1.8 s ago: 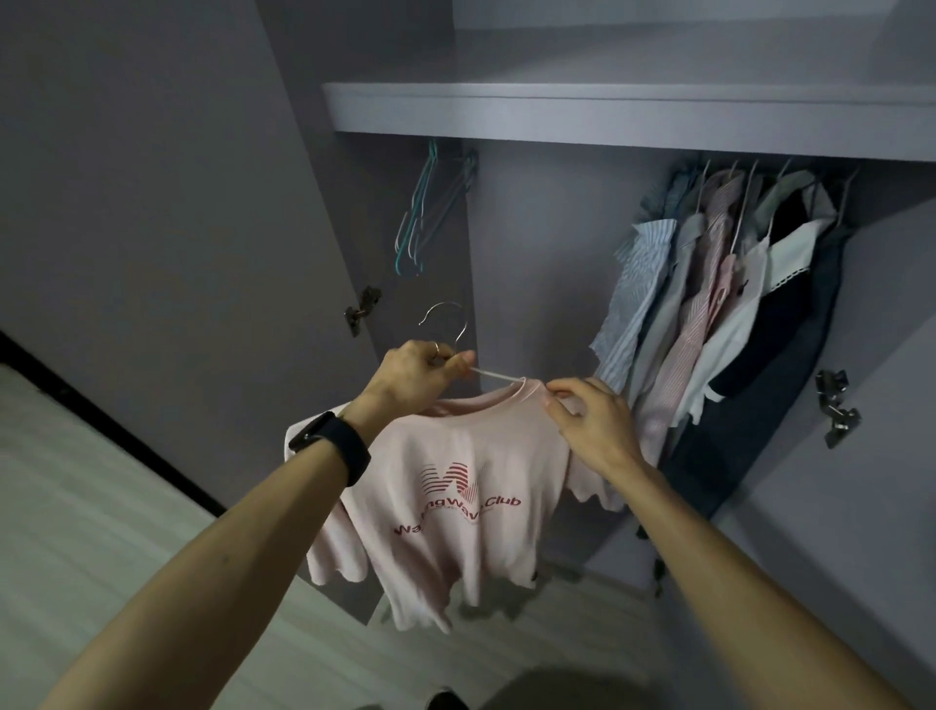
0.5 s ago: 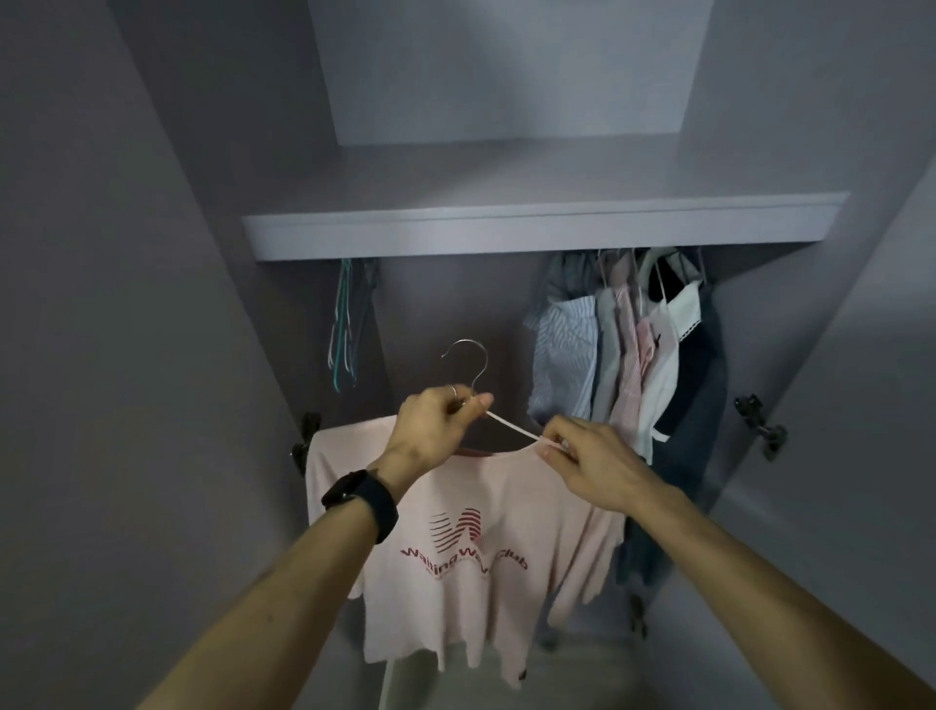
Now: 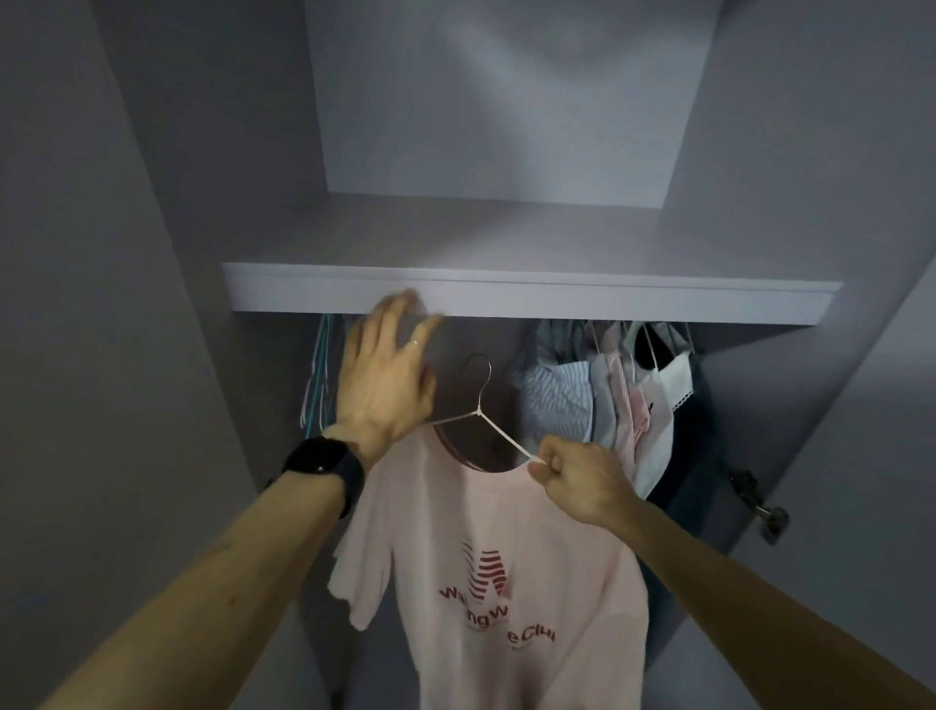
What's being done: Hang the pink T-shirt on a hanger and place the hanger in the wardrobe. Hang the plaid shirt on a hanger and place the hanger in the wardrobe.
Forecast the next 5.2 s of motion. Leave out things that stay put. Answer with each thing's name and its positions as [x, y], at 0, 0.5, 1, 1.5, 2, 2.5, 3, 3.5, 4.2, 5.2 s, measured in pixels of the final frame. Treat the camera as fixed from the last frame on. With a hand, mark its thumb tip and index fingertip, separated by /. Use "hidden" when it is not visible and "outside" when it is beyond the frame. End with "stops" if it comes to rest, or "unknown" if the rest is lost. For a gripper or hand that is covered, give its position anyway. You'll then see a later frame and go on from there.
pink T-shirt with red print: [497, 578] [522, 504] [506, 440] [534, 461] [536, 436] [545, 458] [545, 458] [545, 458] hidden hidden
white wire hanger: [480, 414] [506, 378] [549, 326] [577, 325] [566, 353] [567, 338] [567, 338] hidden hidden hidden
left hand: [428, 371]/[432, 312] [450, 304]/[426, 245] [446, 308]/[424, 249] [447, 305]/[423, 248] [448, 307]/[421, 253] [546, 475]/[535, 415] [674, 637]/[663, 590] outside unknown
right hand: [534, 459]/[550, 469] [523, 411]/[531, 418] [533, 351]/[542, 354] [571, 362]/[580, 352] [557, 372]/[570, 362] [708, 505]/[699, 484] outside outside unknown

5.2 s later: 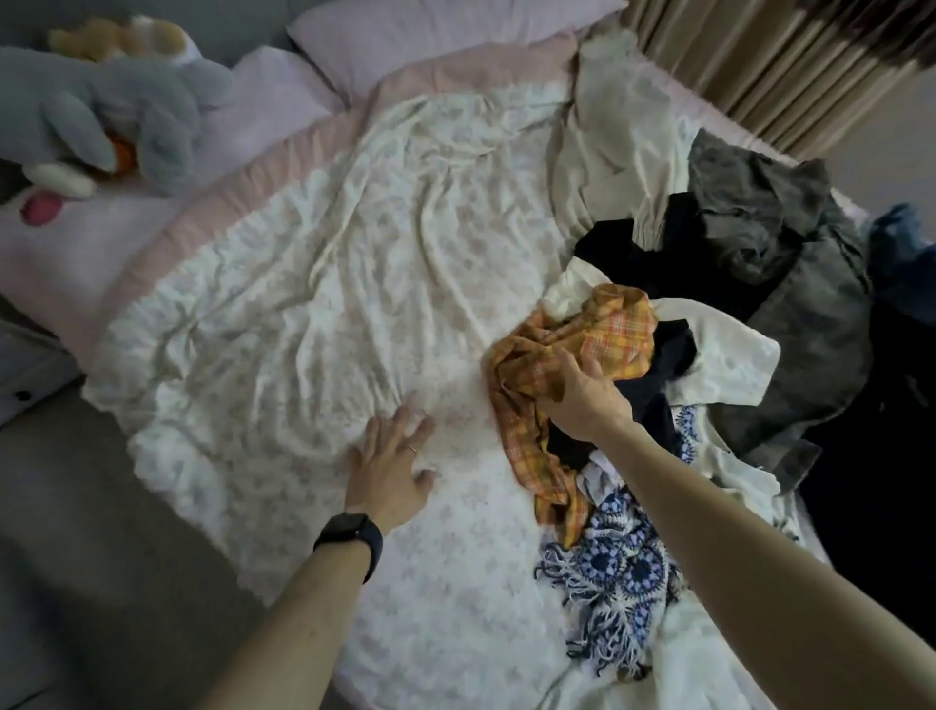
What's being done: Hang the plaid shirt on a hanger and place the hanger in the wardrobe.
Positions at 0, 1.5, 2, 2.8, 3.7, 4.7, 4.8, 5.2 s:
orange plaid shirt: [556, 381] outside outside outside hidden hidden hidden hidden
left hand: [431, 466]/[429, 416] outside outside outside unknown
right hand: [540, 396]/[555, 348] outside outside outside unknown

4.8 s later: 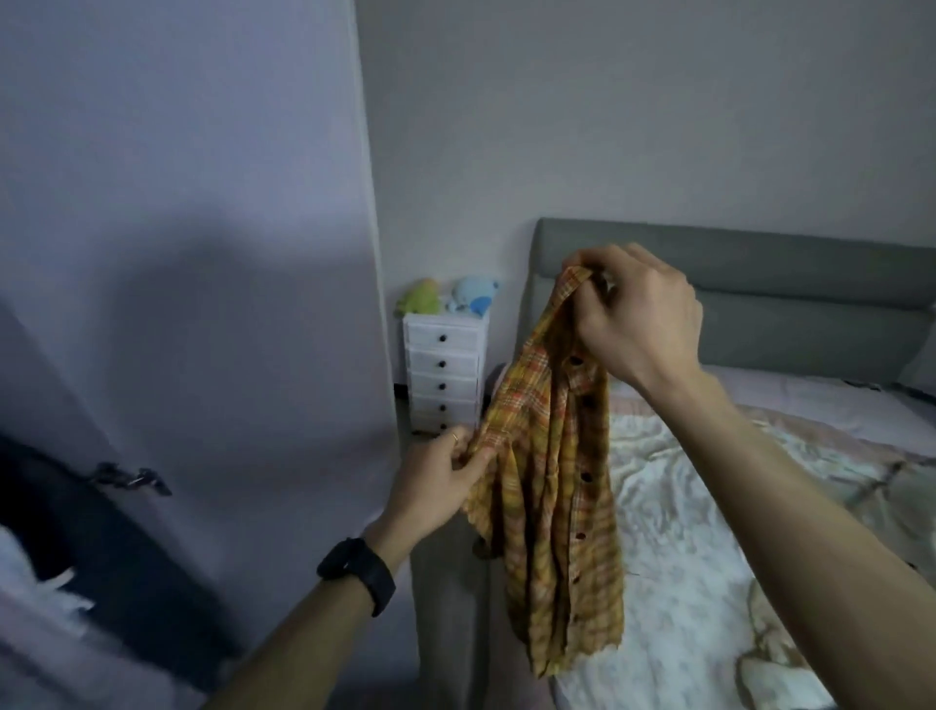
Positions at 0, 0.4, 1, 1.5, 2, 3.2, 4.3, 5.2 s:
orange plaid shirt: [556, 483] [392, 566] outside outside outside outside hidden hidden
left hand: [495, 448]/[490, 452] [244, 508]/[250, 508] outside outside outside unknown
right hand: [586, 277]/[567, 258] [465, 335]/[462, 316] [207, 487]/[237, 480] [116, 514]/[108, 516] outside outside unknown

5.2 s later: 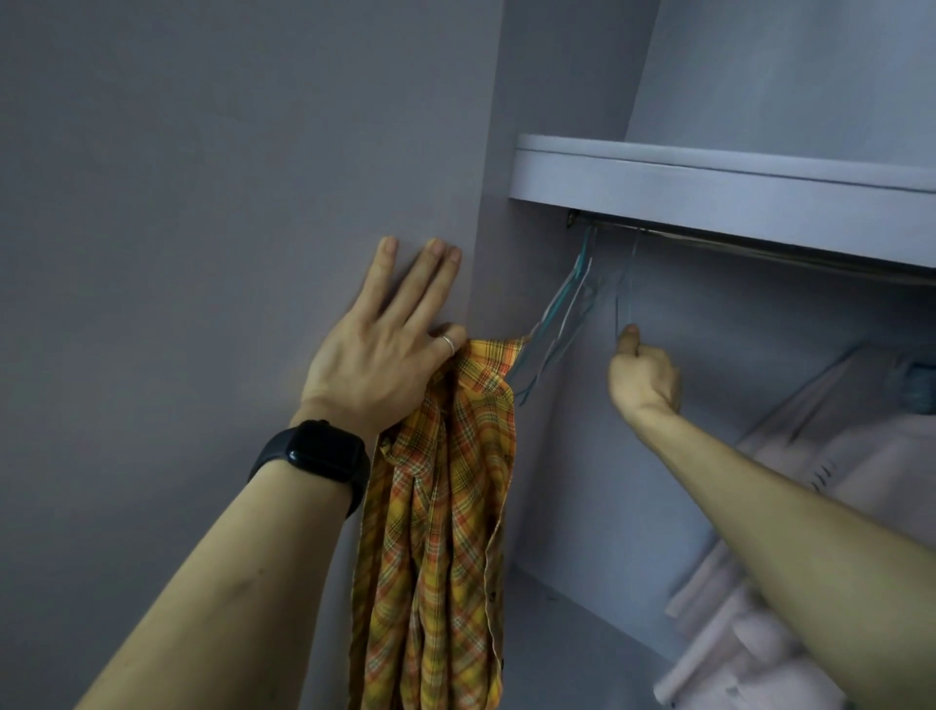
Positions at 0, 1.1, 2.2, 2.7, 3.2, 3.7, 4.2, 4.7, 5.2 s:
orange plaid shirt: [436, 527] outside outside outside outside outside outside [615, 630] [760, 699]
light blue wire hanger: [626, 300] [762, 574] outside outside outside outside [820, 489] [676, 371] [819, 433]
left hand: [441, 338]/[449, 320] [526, 637]/[553, 624] [581, 593]/[566, 585] [644, 513]/[625, 537] [749, 646]/[729, 653] [757, 689]/[715, 633] [755, 455]/[717, 439] [607, 324]/[598, 318] [710, 444]/[716, 435]
right hand: [639, 324]/[618, 363] outside outside outside outside [826, 709]/outside outside/[752, 707] [912, 521]/[925, 546] outside

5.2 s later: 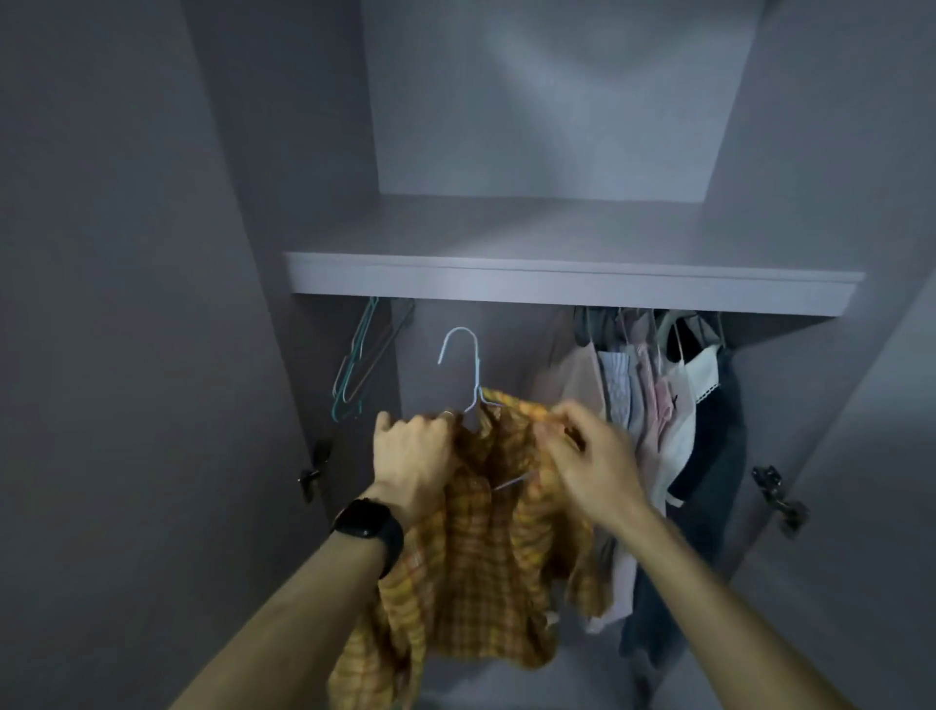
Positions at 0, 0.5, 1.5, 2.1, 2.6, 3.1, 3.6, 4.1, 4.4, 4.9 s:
orange plaid shirt: [468, 542] [449, 550] [441, 596] [457, 594] [483, 550] [511, 493] [504, 454] [528, 443] [536, 447] [535, 430]
light blue wire hanger: [477, 417] [461, 425] [452, 463] [448, 463] [497, 409] [506, 374] [537, 335] [570, 320] [573, 317] [565, 319]
left hand: [444, 432]/[450, 423] [421, 425]/[424, 414] [462, 459]/[456, 456] [457, 452]/[438, 456] [426, 378]/[431, 349] [463, 302]/[451, 256] [461, 295]/[448, 252] [463, 296]/[451, 253] [464, 295]/[453, 254] [466, 303]/[451, 257]
right hand: [536, 428]/[548, 441] [501, 445]/[502, 436] [464, 430]/[466, 418] [494, 480]/[503, 485] [533, 435]/[543, 441] [521, 399]/[536, 414] [536, 350]/[542, 359] [571, 347]/[587, 349] [572, 343]/[590, 347] [567, 375]/[570, 369]

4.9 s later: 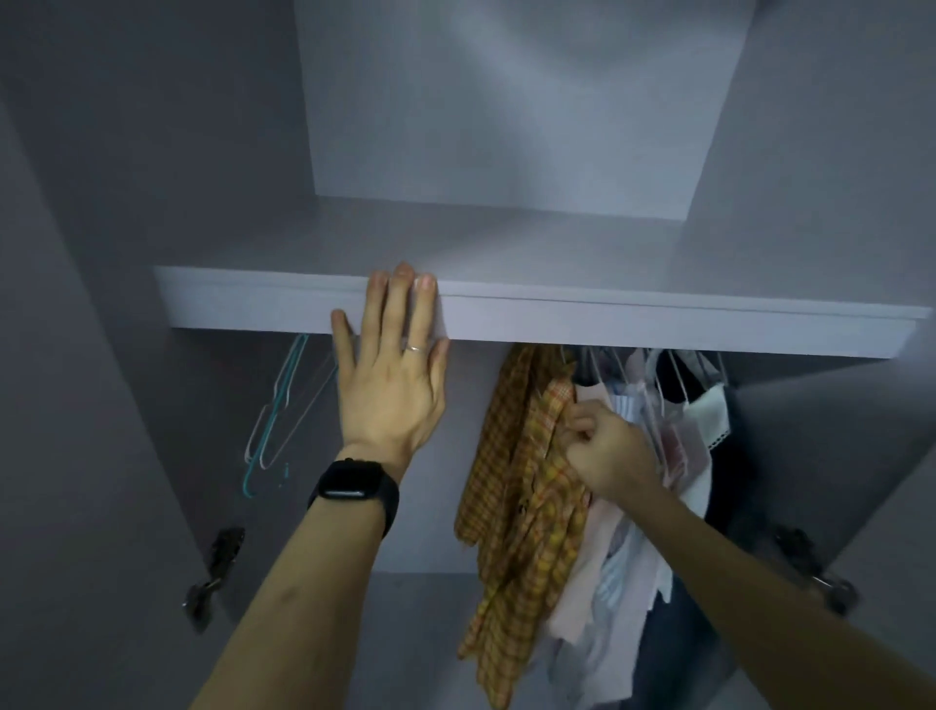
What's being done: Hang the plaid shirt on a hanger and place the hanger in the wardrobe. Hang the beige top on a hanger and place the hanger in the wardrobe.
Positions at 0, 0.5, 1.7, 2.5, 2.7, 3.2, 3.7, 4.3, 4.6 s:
orange plaid shirt: [526, 505] [590, 530] [590, 530] hidden hidden hidden hidden hidden hidden
light blue wire hanger: [563, 359] [619, 371] hidden hidden hidden hidden hidden hidden hidden
left hand: [436, 340]/[416, 277] [485, 566]/[449, 505] outside unknown
right hand: [566, 431]/[567, 421] [663, 603]/[649, 573] unknown

